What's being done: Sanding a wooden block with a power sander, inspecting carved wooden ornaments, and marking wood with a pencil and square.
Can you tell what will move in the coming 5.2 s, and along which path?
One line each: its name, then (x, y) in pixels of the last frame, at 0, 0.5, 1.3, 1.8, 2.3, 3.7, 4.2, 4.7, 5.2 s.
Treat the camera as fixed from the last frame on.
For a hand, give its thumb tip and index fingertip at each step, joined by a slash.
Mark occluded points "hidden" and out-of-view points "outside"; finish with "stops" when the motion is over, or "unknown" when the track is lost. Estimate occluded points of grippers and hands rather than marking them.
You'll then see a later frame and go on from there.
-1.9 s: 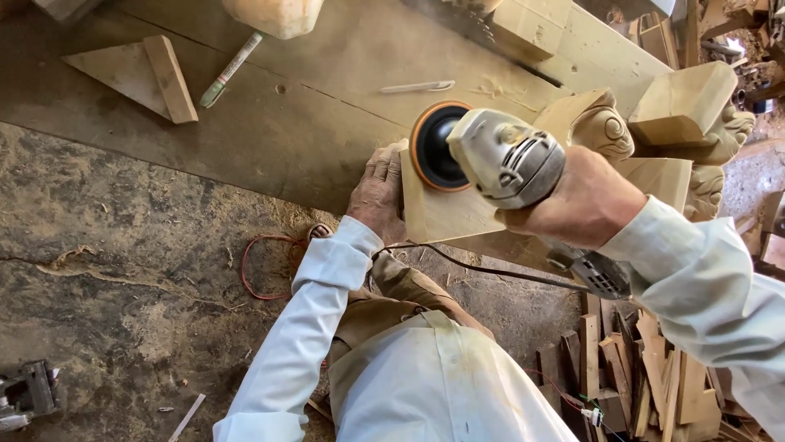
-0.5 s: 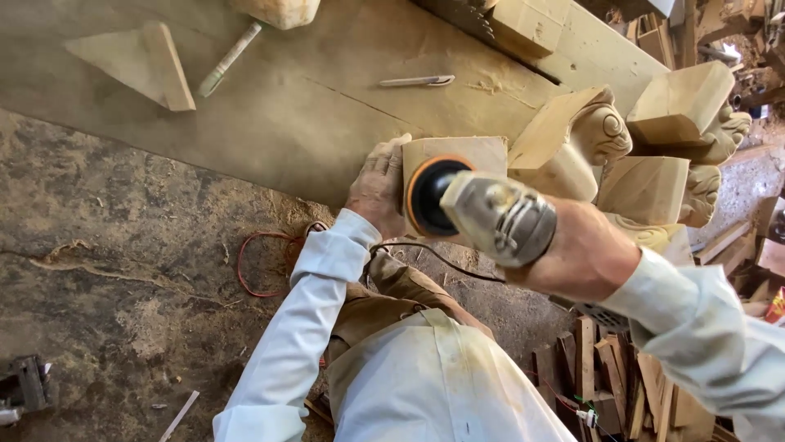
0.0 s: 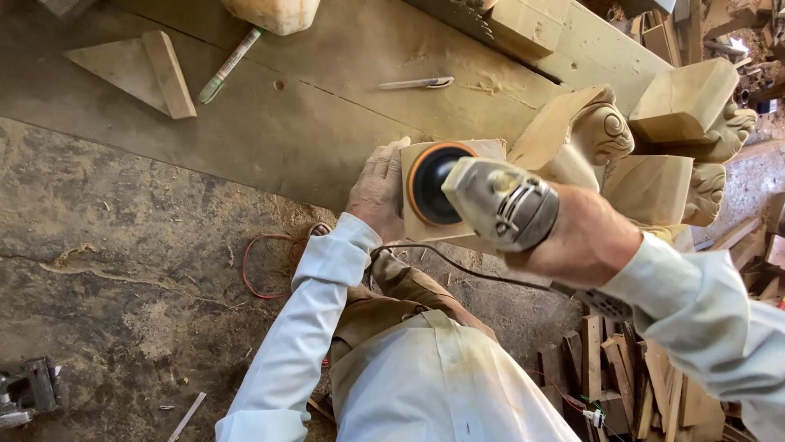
angle grinder with orange sanding disc: (515, 219) (520, 239) (507, 250) (506, 223) (513, 205) (555, 208) (517, 232) (619, 232) outside
carved wooden foot with sanded square end: (451, 190) (452, 187) (453, 183) (448, 186) (446, 190) (447, 191) (455, 190) (466, 193) (533, 175)
left hand: (409, 218)/(407, 141) (419, 211)/(407, 143) (424, 211)/(406, 143) (410, 203)/(404, 143) (416, 209)/(406, 143) (418, 212)/(408, 143) (406, 212)/(407, 142) (425, 200)/(393, 156) (460, 254)/(422, 216)
right hand: (504, 262)/(503, 214) (515, 280)/(507, 232) (509, 292)/(501, 239) (508, 205)/(484, 189) (504, 256)/(492, 203) (533, 247)/(525, 212) (503, 269)/(504, 231) (593, 262)/(590, 227) outside/(770, 265)

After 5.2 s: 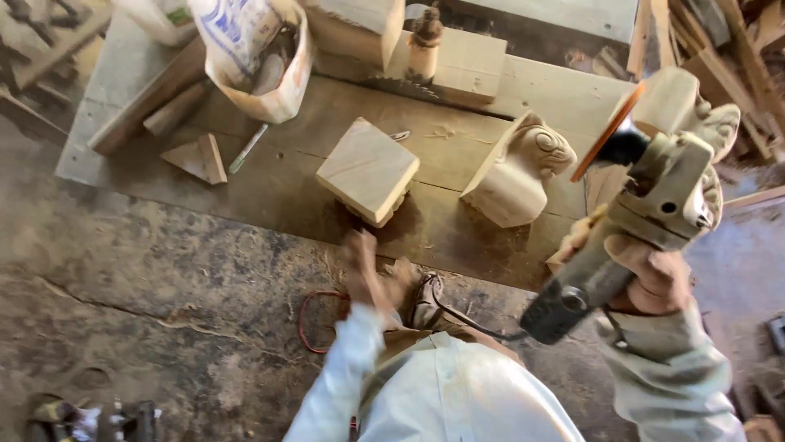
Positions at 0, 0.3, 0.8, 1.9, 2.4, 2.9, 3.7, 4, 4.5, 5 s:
angle grinder with orange sanding disc: (632, 221) (589, 229) (422, 220) (302, 147) (309, 153) stops
carved wooden foot with sanded square end: (368, 172) (368, 172) (368, 172) (384, 204) (393, 204) (384, 218) (408, 218) (447, 224) (436, 223) (450, 220)
carved wooden foot with scroll pattern: (518, 172) (518, 172) (518, 172) (518, 172) (518, 172) (524, 167) (498, 194) stops
left hand: (402, 265)/(363, 234) (512, 348)/(506, 293) (430, 300)/(392, 228) (288, 199)/(271, 155) (293, 206)/(278, 162) (333, 205)/(373, 207) (372, 234)/(385, 180) (417, 213)/(472, 205) (405, 208)/(416, 173) (420, 210)/(438, 174)
right hand: (611, 250)/(597, 222) (595, 249)/(558, 224) (444, 258)/(410, 198) (368, 257)/(405, 201) (375, 267)/(413, 199) (485, 178)/(530, 141) (407, 278)/(438, 225) (420, 277)/(448, 249) (438, 257)/(494, 250) (446, 260)/(500, 249)

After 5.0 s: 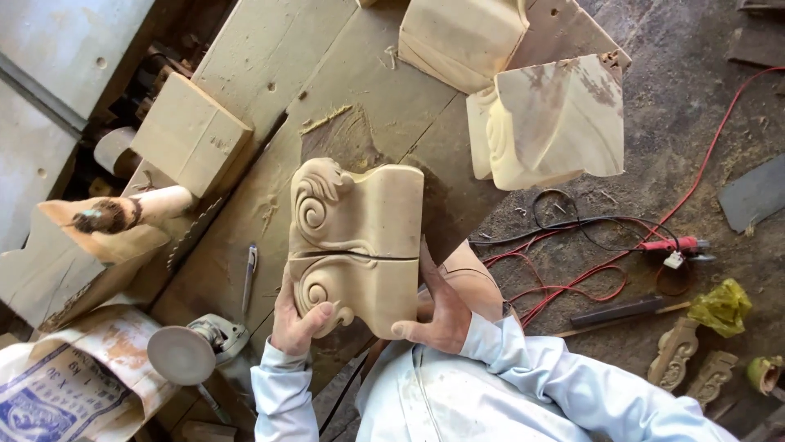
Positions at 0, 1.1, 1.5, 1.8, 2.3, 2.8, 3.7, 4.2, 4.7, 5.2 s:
carved wooden foot with sanded square end: (356, 292) (196, 290) (343, 278) (328, 296) (352, 345) (297, 363) (248, 436) stops
white marker with green cap: (218, 411) (218, 411) (218, 411) (218, 411) (218, 411) (218, 411) (208, 402) outside outside (282, 433)
left hand: (332, 304)/(303, 251) (233, 319)/(264, 285) (237, 319)/(271, 286) (292, 301)/(289, 264) (334, 338)/(305, 295) (280, 334)/(271, 313) (214, 423)/(198, 419) outside outside outside

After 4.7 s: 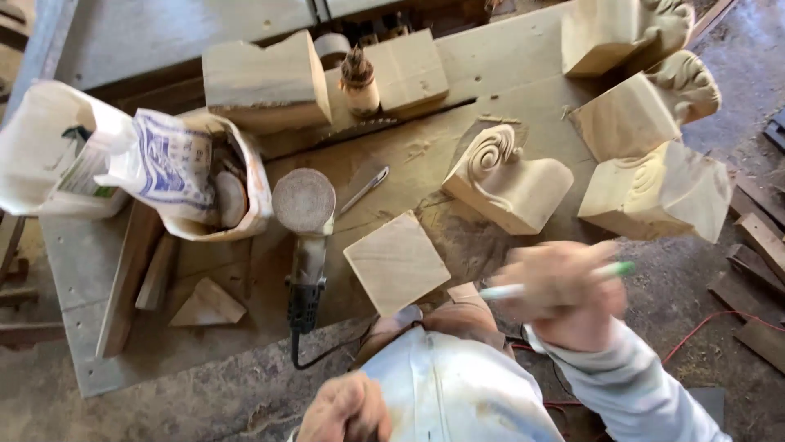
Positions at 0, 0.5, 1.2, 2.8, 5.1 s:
carved wooden foot with sanded square end: (396, 263) (396, 263) (396, 263) (393, 261) outside
white marker with green cap: (558, 280) (428, 274) (429, 314) (270, 281) hidden
left hand: (364, 376)/(362, 418) (337, 352)/(358, 368) (379, 339)/(384, 316) (250, 298)/(249, 286) (411, 222)/(398, 211)
right hand: (561, 271)/(540, 303) (411, 271)/(411, 287) (428, 291)/(412, 316) (371, 340)/(358, 244) outside

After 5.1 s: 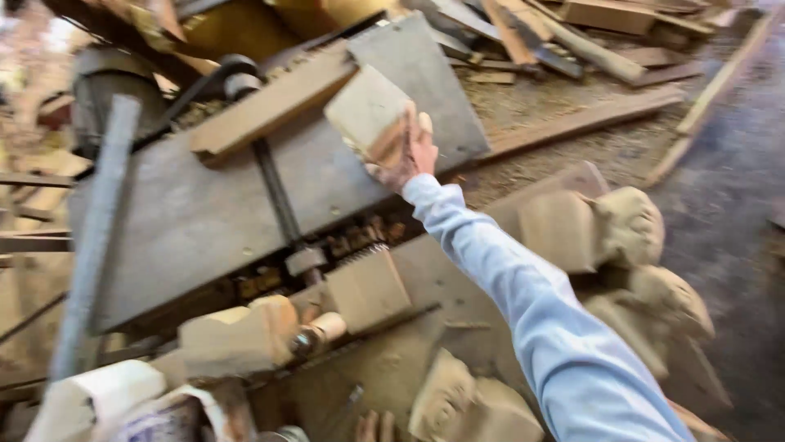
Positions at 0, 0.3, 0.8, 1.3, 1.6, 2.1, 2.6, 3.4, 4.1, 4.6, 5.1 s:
carved wooden foot with sanded square end: (370, 117) (383, 145) (383, 145) (383, 145) (383, 145) (383, 145) (383, 145) hidden hidden hidden hidden
carved wooden foot with scroll pattern: (472, 403) (472, 403) (472, 403) (469, 415) (469, 416) (468, 405) (441, 431) outside outside outside (449, 425)
carved wooden foot with scroll pattern: outside outside outside outside outside outside outside (541, 428) (532, 436) outside outside
left hand: (400, 433)/(387, 414) outside/(392, 423) outside outside outside outside/(497, 413) outside outside outside outside outside/(417, 420)
right hand: (367, 169)/(411, 104) (599, 285)/(647, 165) (665, 421)/(650, 400) outside outside outside outside outside/(603, 429) outside/(551, 440) outside outside

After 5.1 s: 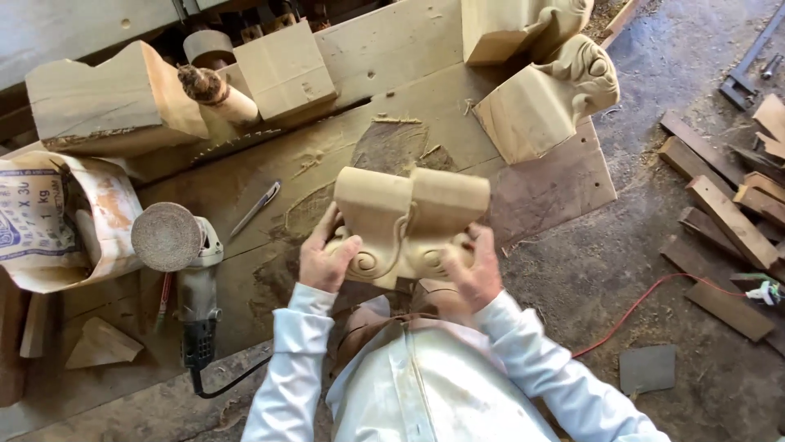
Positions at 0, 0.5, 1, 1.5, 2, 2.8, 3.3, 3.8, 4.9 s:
carved wooden foot with scroll pattern: (370, 226) (347, 219) (340, 212) (338, 215) (338, 221) (336, 221) (339, 214) (340, 206) (330, 243)
carved wooden foot with scroll pattern: (444, 225) (411, 249) (388, 263) (386, 268) (382, 269) (385, 269) (385, 265) (393, 269) (393, 217)
left hand: (361, 239)/(337, 201) (319, 242)/(275, 214) (356, 278)/(315, 260) (370, 284)/(323, 269) (373, 299)/(349, 293) (374, 296)/(352, 291) (390, 305)/(350, 279) (355, 205)/(309, 174) (328, 264)/(292, 225)
right hand: (442, 251)/(463, 230) (449, 228)/(455, 208) (405, 234)/(396, 192) (403, 239)/(399, 198) (412, 246)/(403, 198) (415, 240)/(397, 196) (423, 245)/(398, 198) (418, 290)/(423, 222) (382, 216)/(417, 142)

